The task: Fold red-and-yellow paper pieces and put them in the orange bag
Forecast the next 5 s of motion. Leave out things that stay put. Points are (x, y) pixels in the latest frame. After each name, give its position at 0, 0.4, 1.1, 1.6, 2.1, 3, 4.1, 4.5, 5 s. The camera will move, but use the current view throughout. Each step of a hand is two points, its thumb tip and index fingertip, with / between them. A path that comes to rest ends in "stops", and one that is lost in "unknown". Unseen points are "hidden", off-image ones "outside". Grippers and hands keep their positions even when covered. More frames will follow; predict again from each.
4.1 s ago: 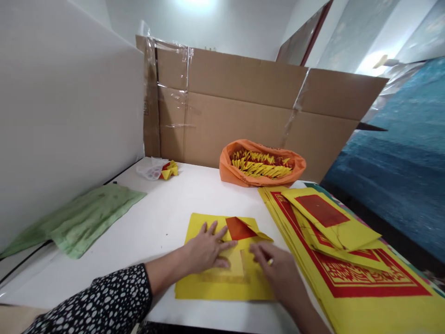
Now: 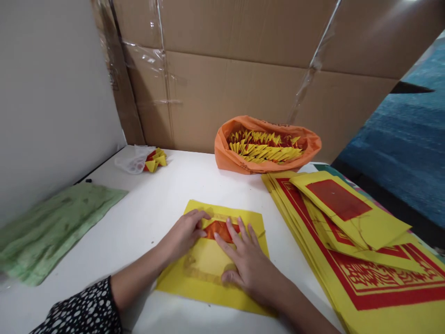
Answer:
red-and-yellow paper piece: (220, 230) (215, 231) (221, 241) (224, 253) (223, 247) (225, 237) (224, 236) (213, 226) (200, 206)
left hand: (202, 230)/(210, 221) (217, 220)/(219, 221) (212, 237)/(212, 245) (222, 265)/(231, 235) (217, 260)/(231, 237) (221, 239)/(209, 240) (207, 230)/(214, 219) (200, 217)/(194, 205) (195, 208)/(201, 208)
right hand: (222, 272)/(217, 234) (218, 278)/(212, 239) (237, 267)/(218, 256) (240, 259)/(229, 262) (230, 249)/(228, 245) (216, 287)/(217, 253) (221, 263)/(224, 230) (221, 236)/(218, 228) (205, 232)/(204, 220)

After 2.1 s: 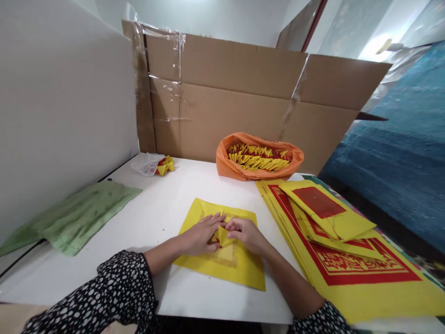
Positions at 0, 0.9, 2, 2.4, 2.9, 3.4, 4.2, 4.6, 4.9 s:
red-and-yellow paper piece: (222, 235) (224, 227) (223, 227) (215, 217) (205, 198) (211, 203) (213, 230) (218, 239) (218, 237)
left hand: (217, 246)/(229, 227) (221, 227)/(211, 228) (209, 222)/(215, 213) (205, 209)/(199, 200) (202, 199)/(206, 200) (206, 203)/(211, 206) (213, 222)/(224, 215) (220, 231)/(225, 231) (222, 232)/(231, 224)
right hand: (228, 236)/(226, 234) (216, 267)/(217, 240) (221, 247)/(224, 222) (221, 224)/(218, 219) (209, 217)/(208, 209) (211, 215)/(209, 206) (222, 236)/(205, 234) (226, 264)/(210, 249) (220, 265)/(209, 250)

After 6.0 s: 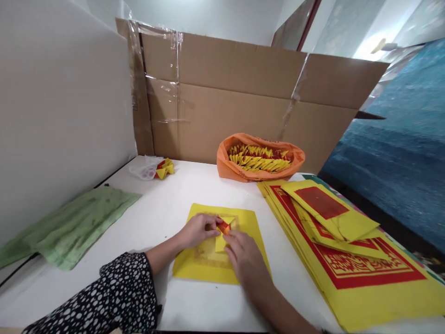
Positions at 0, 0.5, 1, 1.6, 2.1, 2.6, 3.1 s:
red-and-yellow paper piece: (223, 231) (227, 230) (226, 230) (224, 226) (219, 218) (219, 214) (214, 212)
left hand: (221, 233)/(216, 236) (221, 232)/(215, 233) (220, 232)/(216, 232) (225, 223)/(226, 214) (215, 204)/(213, 212) (222, 217)/(221, 205) (214, 211)/(213, 200)
right hand: (228, 249)/(221, 240) (208, 283)/(218, 248) (206, 285)/(217, 247) (222, 257)/(225, 230) (231, 224)/(234, 234) (225, 224)/(226, 229) (224, 233)/(212, 215)

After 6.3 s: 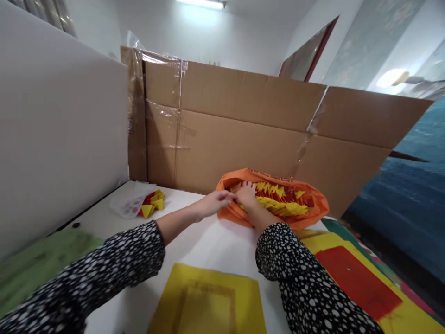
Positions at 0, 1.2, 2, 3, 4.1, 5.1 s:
red-and-yellow paper piece: (208, 306) (208, 291) (217, 286) (218, 315) (219, 296) (223, 282)
left hand: (231, 204)/(235, 199) outside outside outside/(227, 326) outside/(226, 333) outside
right hand: (232, 191)/(236, 186) outside (242, 321)/(244, 333) (241, 297)/(245, 309) outside/(214, 325) outside

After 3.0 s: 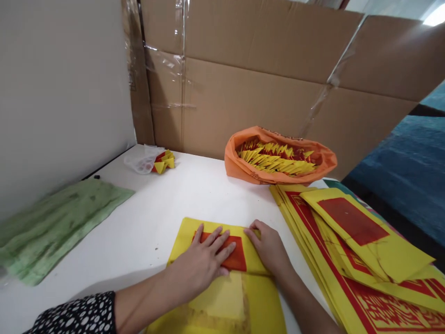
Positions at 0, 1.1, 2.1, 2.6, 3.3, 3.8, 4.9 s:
red-and-yellow paper piece: (224, 251) (223, 245) (231, 253) (233, 264) (231, 252) (230, 247) (242, 257)
left hand: (230, 269)/(236, 245) (227, 261)/(235, 249) (208, 286)/(218, 274) (190, 288)/(196, 281) (190, 261)/(196, 245) (185, 254)/(197, 239) (224, 294)/(228, 272)
right hand: (248, 227)/(251, 235) (230, 263)/(225, 244) (222, 280)/(214, 253) (228, 293)/(209, 278) (223, 256)/(224, 268) (221, 247)/(224, 248) (246, 304)/(239, 279)

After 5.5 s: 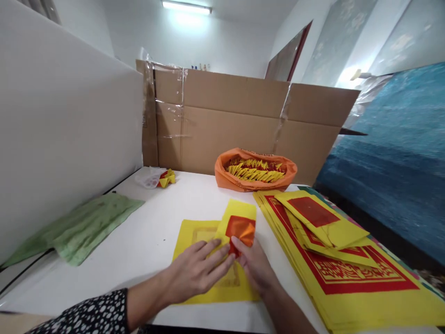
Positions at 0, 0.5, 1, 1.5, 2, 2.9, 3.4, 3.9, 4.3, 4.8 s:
red-and-yellow paper piece: (238, 229) (222, 242) (224, 240) (225, 240) (225, 238) (231, 252) (217, 245) (201, 237) (203, 237) (204, 235)
left hand: (214, 268)/(235, 262) (202, 260)/(209, 261) (194, 242)/(199, 228) (192, 238)/(204, 225) (197, 245)/(200, 247) (226, 284)/(233, 263) (199, 241)/(173, 214) (187, 239)/(185, 244) stops
right hand: (233, 236)/(227, 227) (232, 245)/(226, 231) (214, 247)/(219, 251) (220, 244)/(212, 242) (220, 250)/(209, 244) (244, 253)/(246, 246) unknown

